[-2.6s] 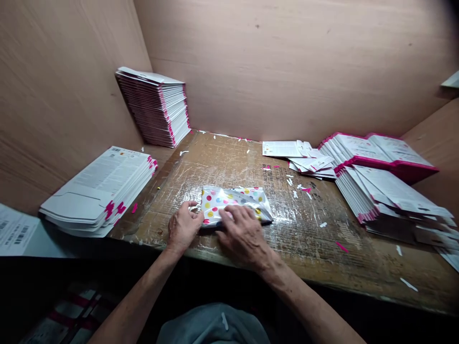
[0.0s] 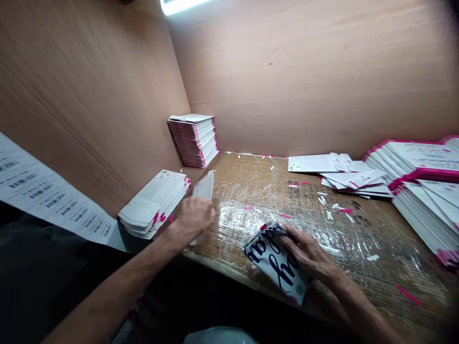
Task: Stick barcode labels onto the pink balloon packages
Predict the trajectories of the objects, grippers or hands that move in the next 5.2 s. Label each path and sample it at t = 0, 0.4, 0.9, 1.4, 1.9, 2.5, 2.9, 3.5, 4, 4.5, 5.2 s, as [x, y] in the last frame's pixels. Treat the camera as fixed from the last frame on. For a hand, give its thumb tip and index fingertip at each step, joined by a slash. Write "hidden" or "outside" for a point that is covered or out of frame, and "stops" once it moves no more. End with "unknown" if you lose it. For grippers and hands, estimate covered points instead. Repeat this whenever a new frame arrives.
polka-dot foil balloon: [276, 263] [270, 264] [237, 257] [244, 247] [251, 238] [252, 250] [257, 239] [248, 231] [259, 224] [269, 225] [270, 229]
white and pink balloon package: [205, 214] [224, 221] [219, 209] [227, 199] [231, 196] [240, 210] [255, 208] [248, 207] [247, 210] [249, 207] [247, 204]
right hand: [278, 237]/[277, 243] [268, 239]/[274, 247] [239, 235]/[241, 228] [245, 221]/[249, 227] [252, 209]/[254, 220] [260, 266]/[249, 248] [262, 251]/[251, 228] [244, 238]/[246, 227] [257, 248]/[272, 223] [271, 238]/[279, 237] [267, 252]/[275, 245]

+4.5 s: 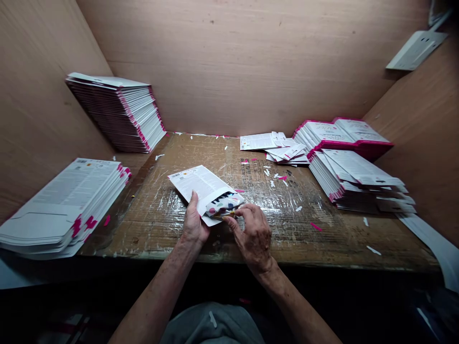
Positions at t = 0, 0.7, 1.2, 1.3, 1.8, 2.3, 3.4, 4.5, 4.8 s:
polka-dot foil balloon: [224, 204] [225, 208] [232, 212] [235, 210] [240, 208] [236, 222] [230, 220] [228, 199] [230, 198]
white and pink balloon package: [204, 191] [203, 188] [188, 185] stops
left hand: [196, 190]/[210, 185] [208, 195]/[210, 191] [184, 188]/[162, 175] [208, 201]/[200, 182] [216, 218]/[206, 180] [234, 236]/[258, 219] unknown
right hand: [226, 216]/[233, 214] [223, 230]/[231, 222] [259, 225]/[256, 224] [260, 216]/[259, 223] [267, 217]/[258, 213] [255, 247]/[245, 225] [246, 235]/[237, 226] [243, 193]/[247, 200] [233, 189]/[237, 184]

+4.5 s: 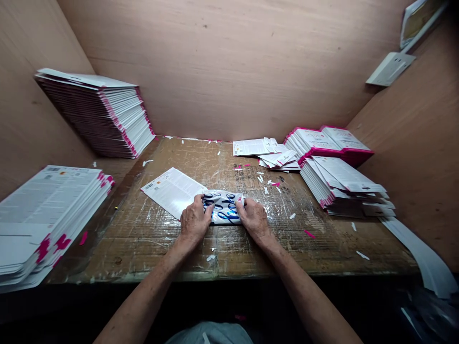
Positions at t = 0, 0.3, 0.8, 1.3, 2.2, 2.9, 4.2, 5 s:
polka-dot foil balloon: [223, 208] [225, 207] [225, 242] [233, 247] [226, 215] [223, 215] [204, 210] hidden
white and pink balloon package: [176, 193] [176, 193] [176, 193] [187, 197] [185, 197] [184, 192] [177, 184] [213, 212]
left hand: [211, 204]/[204, 197] [213, 204]/[205, 196] [213, 212]/[208, 206] [201, 206]/[195, 208] [189, 205]/[182, 207] [194, 213]/[190, 212] [192, 202]/[186, 202] [192, 210]/[225, 202]
right hand: [238, 202]/[242, 209] [227, 198]/[232, 192] [218, 222]/[222, 221] [231, 219]/[236, 227] [226, 195]/[231, 202] [224, 194]/[228, 202] [205, 223]/[216, 193] [202, 234]/[210, 217]

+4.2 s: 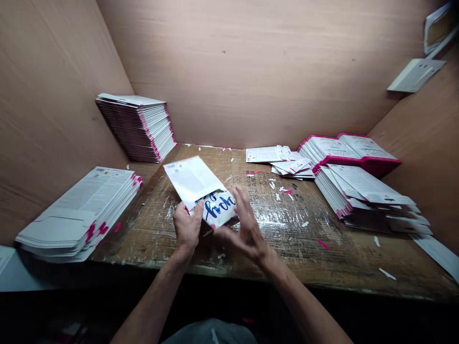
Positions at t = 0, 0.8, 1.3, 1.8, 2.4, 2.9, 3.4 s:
white and pink balloon package: [195, 183] [228, 208] [240, 222] [247, 240] [253, 240] [250, 239] [256, 234]
left hand: [207, 200]/[202, 201] [207, 207]/[236, 202] [221, 217]/[216, 224] [244, 238]/[251, 227] [247, 237]/[255, 227] [238, 294]/[243, 273] [239, 251]/[226, 236]
right hand: [217, 220]/[229, 193] [214, 229]/[223, 215] [242, 275]/[234, 264] [250, 263]/[248, 260] [271, 304]/[286, 302] [265, 282]/[256, 271] [258, 277]/[256, 257]

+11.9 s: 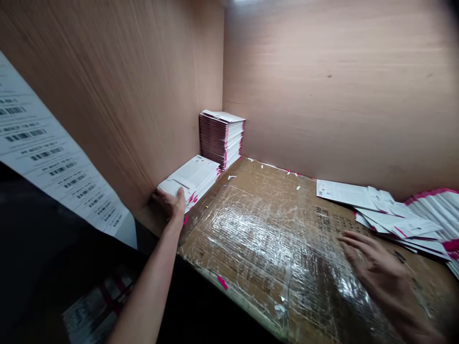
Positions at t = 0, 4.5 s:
stack of open white and pink packages: [191, 183] [181, 181]
strip of barcode labels: [54, 167] [211, 78]
left hand: [185, 186]/[170, 179] [95, 159]/[59, 142]
right hand: [327, 247]/[321, 240] [253, 171]/[242, 181]

